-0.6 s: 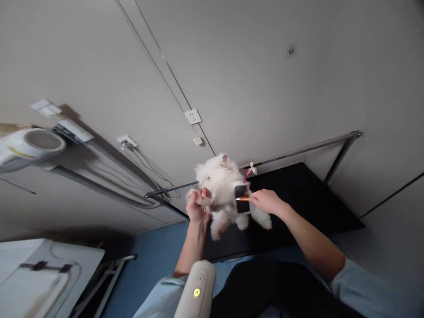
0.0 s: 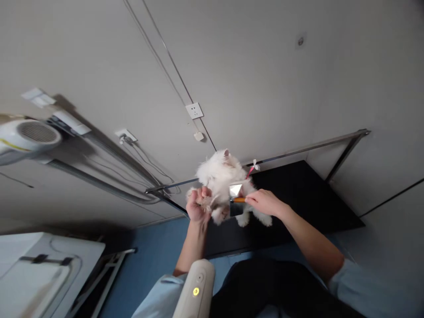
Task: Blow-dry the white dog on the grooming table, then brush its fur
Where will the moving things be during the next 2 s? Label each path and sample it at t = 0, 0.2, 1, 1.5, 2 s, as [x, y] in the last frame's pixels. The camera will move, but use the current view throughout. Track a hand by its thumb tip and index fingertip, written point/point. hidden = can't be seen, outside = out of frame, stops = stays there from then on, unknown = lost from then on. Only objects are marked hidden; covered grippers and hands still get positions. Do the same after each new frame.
slicker brush with orange handle: [238, 200] [226, 207] [257, 197] [234, 197] [257, 201]
left hand: [194, 186]/[195, 201] [194, 184]/[196, 201] [198, 183]/[199, 199] [198, 181]/[200, 196] [205, 167]/[205, 184]
right hand: [245, 201]/[248, 209] [242, 203]/[245, 209] [253, 199]/[257, 206] [247, 200]/[248, 205] [256, 200]/[258, 206]

